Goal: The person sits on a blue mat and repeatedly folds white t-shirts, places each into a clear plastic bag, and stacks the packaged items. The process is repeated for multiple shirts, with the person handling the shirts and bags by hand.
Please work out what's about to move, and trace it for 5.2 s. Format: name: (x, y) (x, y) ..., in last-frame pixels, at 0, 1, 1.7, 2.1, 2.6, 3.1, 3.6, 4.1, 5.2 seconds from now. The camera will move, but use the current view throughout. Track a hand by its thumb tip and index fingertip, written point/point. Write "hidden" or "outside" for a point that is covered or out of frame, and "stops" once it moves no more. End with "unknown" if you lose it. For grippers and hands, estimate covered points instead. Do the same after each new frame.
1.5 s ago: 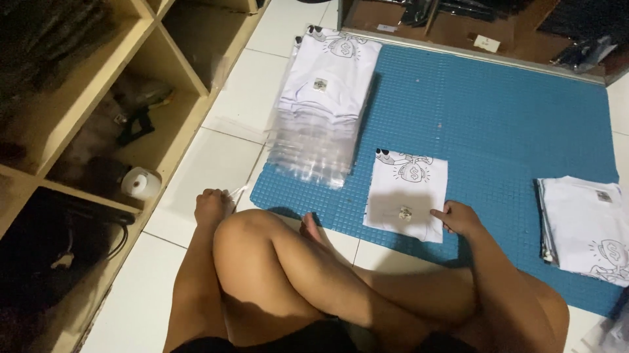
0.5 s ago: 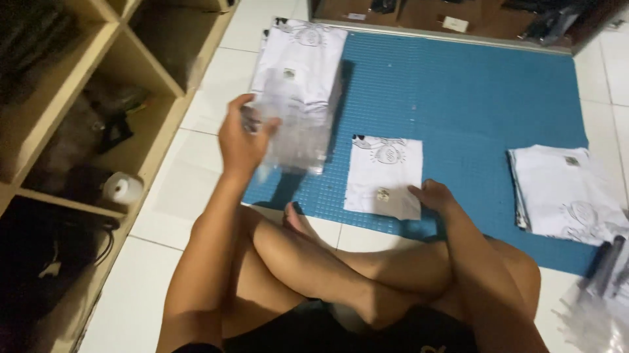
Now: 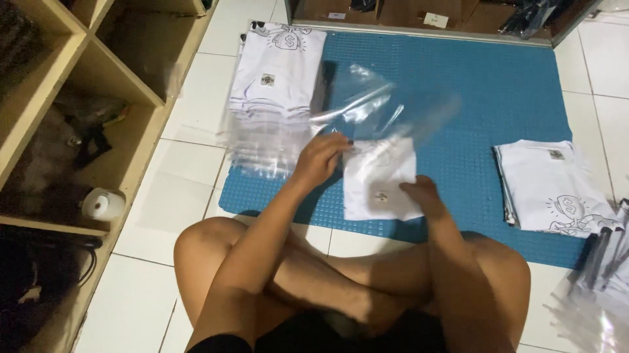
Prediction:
folded white printed t-shirt: (381, 179) (456, 129) (459, 142) (455, 139) (455, 142) (426, 171) (431, 167) (437, 165) (396, 177)
clear plastic bag: (378, 110) (363, 160) (373, 165) (371, 163) (367, 147) (360, 158) (354, 159) (355, 155) (352, 148)
left hand: (340, 150)/(347, 150) (358, 196)/(356, 171) (350, 191)/(354, 177) (361, 207)/(364, 190) (340, 177)/(338, 169) (339, 189)/(338, 181) (343, 195)/(346, 186) (346, 189)/(344, 184) (351, 187)/(338, 165)
right hand: (397, 187)/(412, 181) (485, 148)/(486, 136) (468, 145)/(473, 138) (466, 141)/(470, 134) (466, 145)/(472, 137) (445, 178)/(469, 166) (412, 170)/(432, 172) (429, 171)/(440, 172) (422, 193)/(414, 189)

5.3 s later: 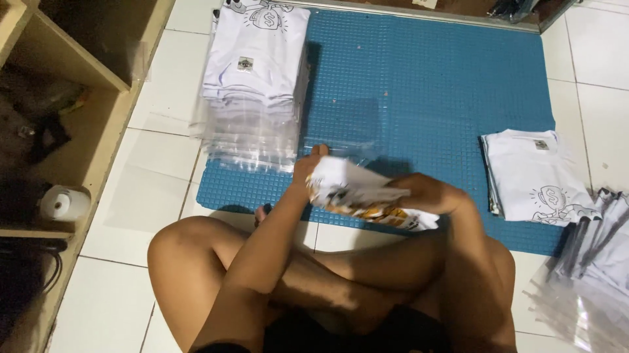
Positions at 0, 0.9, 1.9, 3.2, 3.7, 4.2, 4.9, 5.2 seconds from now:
folded white printed t-shirt: (368, 194) (384, 187) (383, 162) (361, 151) (364, 148) (358, 154) (366, 159) (368, 161)
clear plastic bag: (341, 139) (357, 133) (366, 111) (356, 107) (353, 112) (346, 125) (357, 126) (366, 128)
left hand: (332, 169)/(323, 155) (331, 154)/(338, 147) (351, 152)/(356, 149) (382, 166)/(377, 164) (365, 157)/(368, 152) (364, 154)/(363, 153) (362, 162)/(365, 147) (372, 170)/(368, 166)
right hand: (396, 201)/(386, 198) (390, 192)/(388, 181) (391, 170)/(388, 159) (367, 173)/(365, 179) (371, 181)/(368, 168) (364, 178)/(359, 175) (365, 177)/(366, 169) (368, 175)/(370, 176)

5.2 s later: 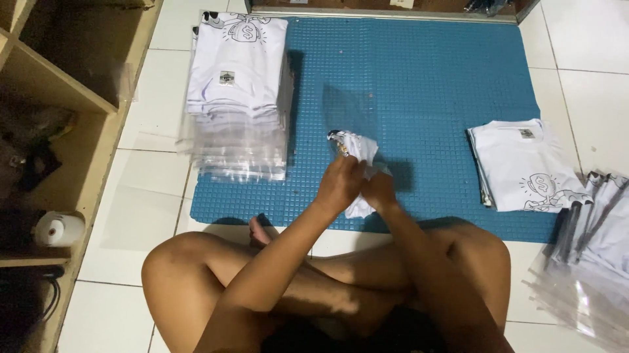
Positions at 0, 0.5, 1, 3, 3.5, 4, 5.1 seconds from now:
folded white printed t-shirt: (358, 164) (361, 157) (360, 150) (354, 145) (354, 169) (354, 173) (355, 154)
clear plastic bag: (351, 131) (354, 133) (356, 128) (361, 153) (360, 171) (358, 178) (359, 162)
left hand: (361, 173)/(357, 169) (359, 170)/(357, 171) (373, 179)/(365, 181) (300, 143)/(323, 147) (331, 161)/(318, 165) (324, 160)/(314, 164) (323, 149)/(317, 154)
right hand: (359, 177)/(361, 178) (359, 165)/(364, 160) (365, 166)/(365, 152) (368, 162)/(359, 152) (363, 169)/(368, 154) (333, 181)/(340, 157) (334, 141)/(362, 112)

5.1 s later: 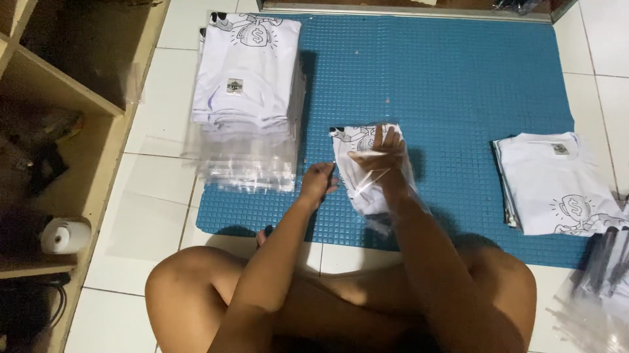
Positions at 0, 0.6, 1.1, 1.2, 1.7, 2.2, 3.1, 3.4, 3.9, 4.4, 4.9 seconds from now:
folded white printed t-shirt: (370, 167) (372, 169) (370, 167) (372, 169) (364, 172) (366, 161) (364, 153) (364, 157) (361, 161) (362, 169) (366, 179)
clear plastic bag: (374, 175) (374, 181) (373, 178) (374, 179) (365, 185) (366, 174) (366, 167) (364, 172) (360, 176) (362, 182) (365, 191)
left hand: (335, 161)/(328, 165) (346, 171)/(339, 176) (340, 186)/(336, 184) (338, 186)/(335, 184) (345, 199)/(322, 188) (352, 192)/(337, 177) (345, 186)/(336, 187) (338, 193)/(326, 193) (337, 190)/(324, 195) (334, 196)/(325, 203) (350, 198)/(335, 184)
right hand: (347, 151)/(379, 122) (358, 220)/(349, 195) (359, 225)/(347, 208) (365, 239)/(352, 212) (408, 195)/(421, 195) (400, 186)/(398, 184) (402, 183)/(400, 190) (395, 192)/(401, 199) (389, 192)/(402, 193) (391, 197)/(397, 198) (401, 199)/(409, 202)

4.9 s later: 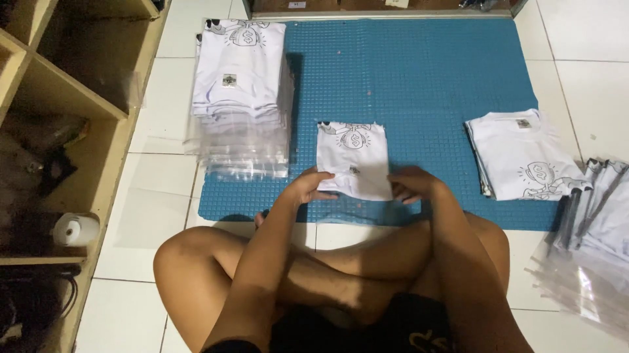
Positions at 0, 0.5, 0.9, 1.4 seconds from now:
folded white printed t-shirt: (353, 161) (306, 65) (233, 57) (238, 55)
clear plastic bag: (353, 173) (301, 86) (236, 79) (241, 78)
left hand: (339, 176)/(325, 168) (284, 99)/(275, 83) (205, 82)/(191, 74) (257, 47)/(229, 25)
right hand: (386, 176)/(393, 181) (404, 156)/(407, 163) (396, 160)/(396, 164) (398, 160)/(399, 159)

